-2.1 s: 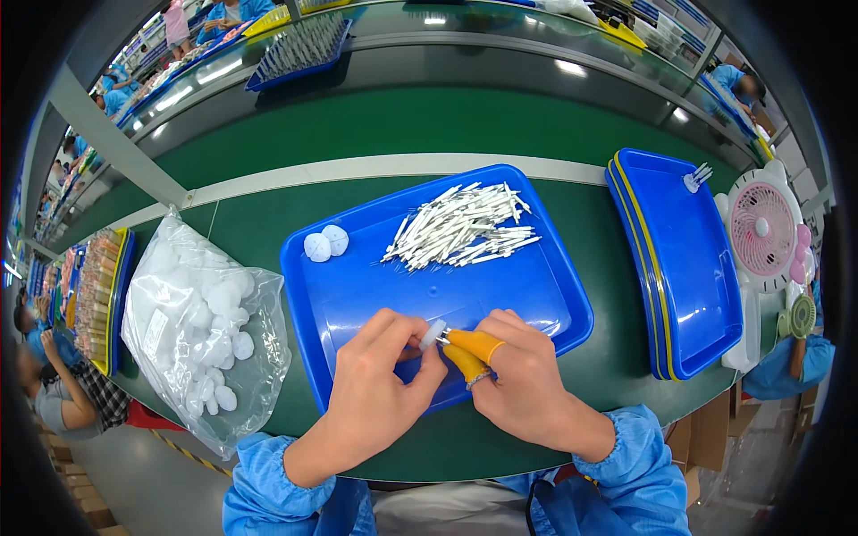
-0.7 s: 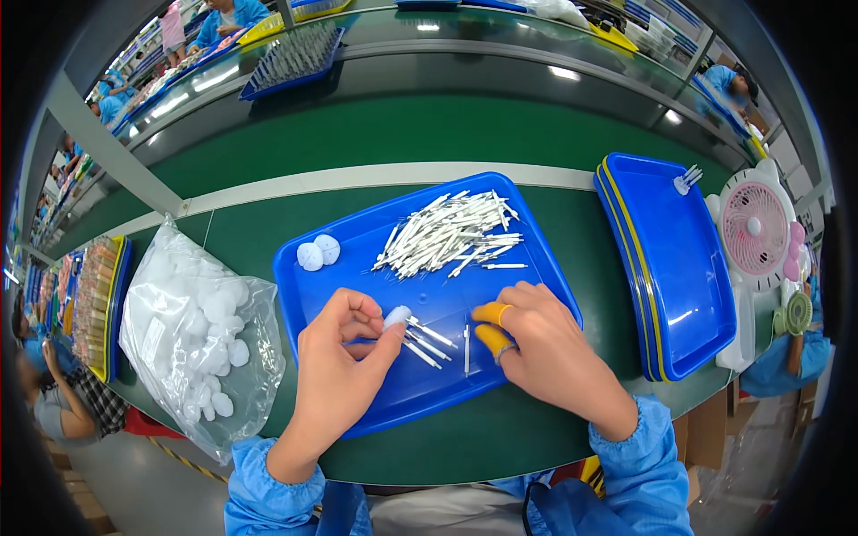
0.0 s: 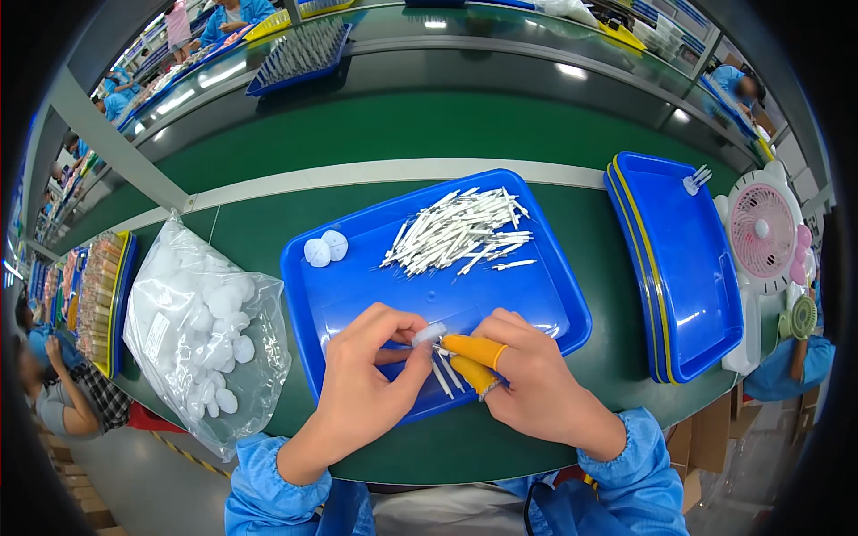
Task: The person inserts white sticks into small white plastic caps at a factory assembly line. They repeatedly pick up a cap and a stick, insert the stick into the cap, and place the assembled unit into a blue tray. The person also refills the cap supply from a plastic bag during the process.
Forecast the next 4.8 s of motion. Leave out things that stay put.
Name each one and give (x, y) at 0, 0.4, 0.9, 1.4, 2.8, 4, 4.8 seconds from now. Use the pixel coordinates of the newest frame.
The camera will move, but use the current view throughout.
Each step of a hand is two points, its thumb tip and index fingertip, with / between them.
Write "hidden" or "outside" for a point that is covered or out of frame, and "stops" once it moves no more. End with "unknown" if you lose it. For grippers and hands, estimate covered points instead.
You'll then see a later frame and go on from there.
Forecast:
small round white plastic cap: (429, 334) (430, 333) (431, 345) (433, 333) (438, 344) stops
left hand: (424, 347)/(424, 328) (429, 348)/(422, 332) (437, 361)/(432, 342) (443, 353)/(434, 314) (441, 367)/(432, 314) (450, 373)/(443, 318) (447, 370)/(439, 311)
right hand: (483, 381)/(457, 352) (486, 369)/(457, 335) (480, 380)/(464, 359) (490, 371)/(464, 331) (495, 380)/(461, 340) (501, 374)/(461, 340) (502, 389)/(459, 351)

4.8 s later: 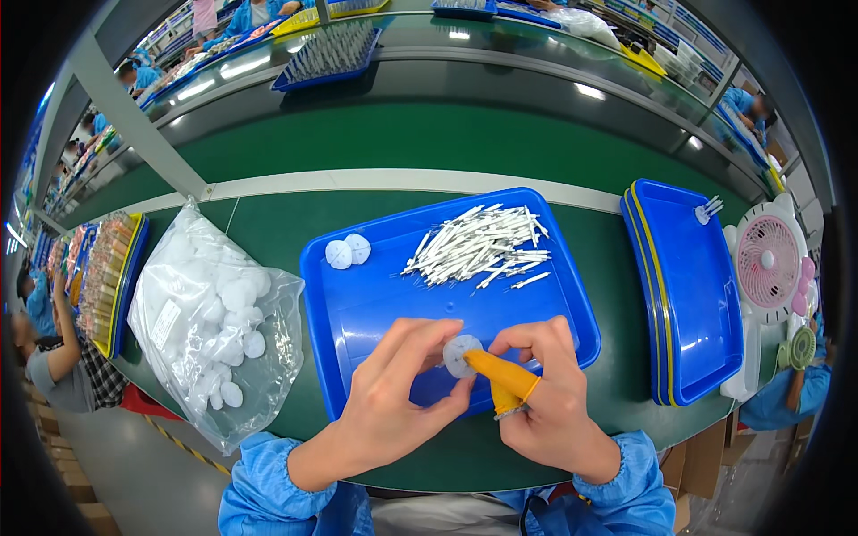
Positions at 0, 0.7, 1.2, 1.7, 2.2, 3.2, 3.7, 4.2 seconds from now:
small round white plastic cap: (463, 355) (465, 354) (474, 346) (659, 272) (695, 213) stops
small round white plastic cap: (357, 248) (357, 248) (357, 248) (347, 262) (353, 269) (441, 332) (448, 338) (448, 338)
small round white plastic cap: (338, 255) (338, 255) (338, 255) (341, 277) (345, 299) (404, 397) hidden hidden
thin white stick: (531, 280) (531, 280) (531, 280) (531, 280) (531, 280) (530, 287) (475, 360) (479, 349)
left hand: (461, 380)/(461, 322) (462, 381)/(462, 320) (424, 332)/(413, 279) (338, 269)/(337, 250) (352, 276)/(345, 273) (443, 336)/(442, 326) (445, 348)/(448, 331) (446, 351)/(438, 338)
right hand: (512, 401)/(476, 362) (508, 405)/(481, 380) (492, 364)/(498, 342) (666, 261)/(663, 249) (704, 200)/(707, 195) (542, 303)/(533, 288) (495, 389)/(475, 356) (497, 391)/(481, 353)

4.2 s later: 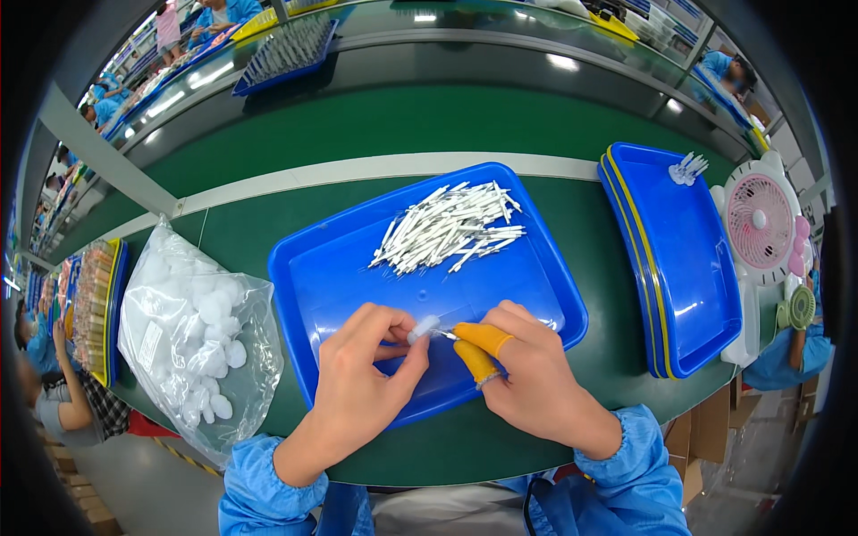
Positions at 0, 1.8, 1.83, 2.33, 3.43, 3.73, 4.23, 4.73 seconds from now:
thin white stick: (456, 338) (449, 366) (450, 366) (452, 347) hidden hidden hidden (438, 358)
right hand: (482, 378)/(461, 341) (489, 372)/(461, 341) (488, 375)/(461, 344) (485, 375)/(475, 352) (491, 371)/(467, 339) (473, 372)/(449, 345) (477, 351)/(452, 329) (483, 358)/(449, 327)

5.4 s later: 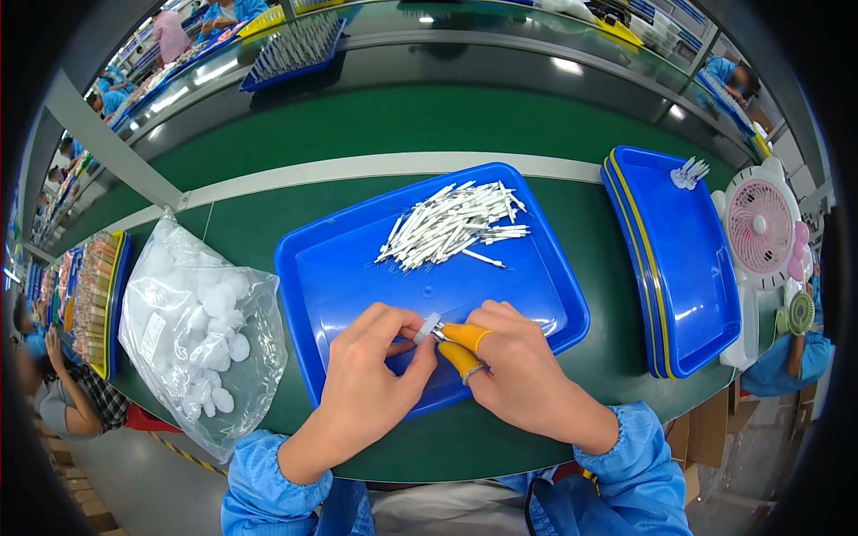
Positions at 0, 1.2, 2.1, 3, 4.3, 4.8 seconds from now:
small round white plastic cap: (428, 327) (398, 312) (427, 328) (427, 323) (438, 335) (446, 342)
thin white stick: (484, 259) (468, 302) (451, 338) hidden hidden hidden
left hand: (428, 341)/(419, 327) (399, 322)/(393, 309) (428, 342)/(419, 329) (435, 351)/(424, 298) (442, 366)/(431, 299) (445, 372)/(443, 305)
right hand: (474, 368)/(457, 351) (495, 315)/(472, 293) (473, 371)/(455, 347) (484, 360)/(457, 326) (505, 376)/(460, 339) (494, 374)/(449, 343)

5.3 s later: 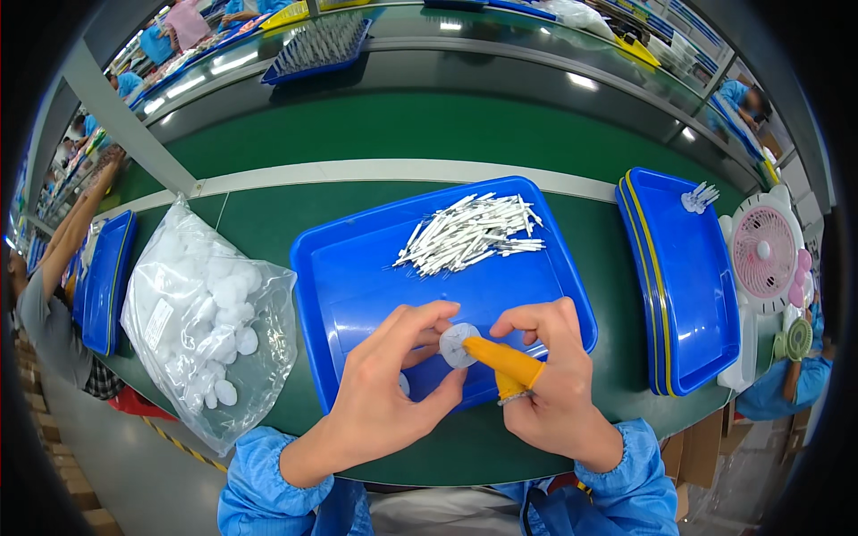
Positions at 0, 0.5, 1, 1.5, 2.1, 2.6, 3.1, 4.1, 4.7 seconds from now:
small round white plastic cap: (460, 344) (460, 343) (469, 361) (676, 216) (679, 207) (681, 200) stops
small round white plastic cap: (402, 385) (402, 385) (402, 385) (380, 387) (407, 380) (420, 338) (436, 329) (445, 345) (424, 322)
left hand: (460, 375)/(458, 307) (459, 372)/(455, 303) (463, 392)/(459, 312) (378, 391)/(360, 373) (406, 385)/(405, 363) (419, 340)/(416, 327) (434, 338)/(436, 323) (442, 360)/(439, 342) (425, 330)/(426, 318)
right hand: (512, 382)/(473, 342) (501, 394)/(470, 360) (487, 384)/(482, 345) (695, 221)/(693, 207) (666, 193)/(672, 180) (532, 277)/(525, 268) (486, 376)/(466, 345) (478, 381)/(463, 355) (525, 338)/(514, 323)

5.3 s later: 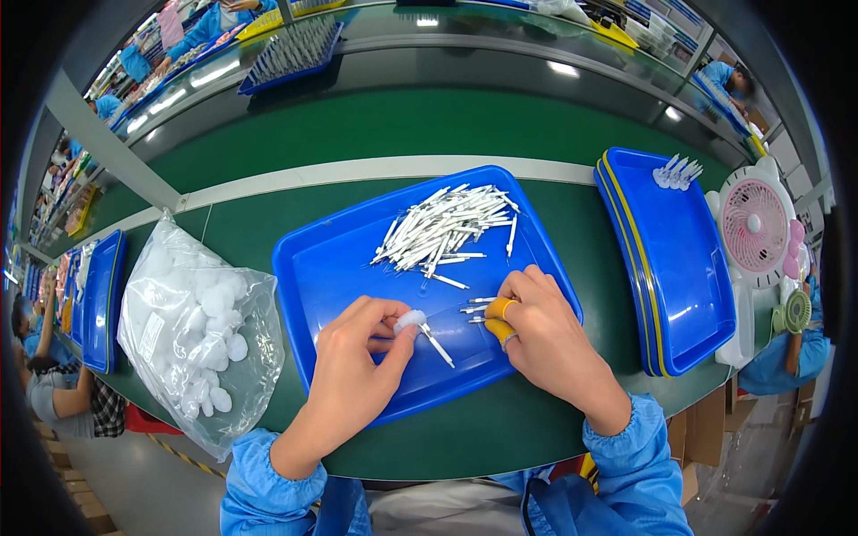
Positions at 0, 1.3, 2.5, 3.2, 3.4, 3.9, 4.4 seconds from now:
small round white plastic cap: (410, 322) (425, 337) (423, 329) (415, 318) (417, 320) (424, 326) (425, 327)
thin white stick: (438, 347) hidden (450, 354) (438, 348) (429, 357) (436, 365) (449, 361)
thin white stick: hidden (492, 299) (492, 299) (492, 299) (500, 301) (451, 343) (452, 336)
left hand: (411, 329)/(407, 320) (426, 353)/(419, 336) (422, 341)/(415, 329) (415, 336)/(409, 320) (416, 330)/(414, 315) (420, 337)/(417, 325) (421, 341)/(419, 325)
right hand: (509, 334)/(495, 318) (458, 371)/(449, 353) (478, 364)/(455, 337) (481, 335)/(465, 313) (515, 315)/(504, 295) (481, 366)/(447, 331) (484, 368)/(462, 336)

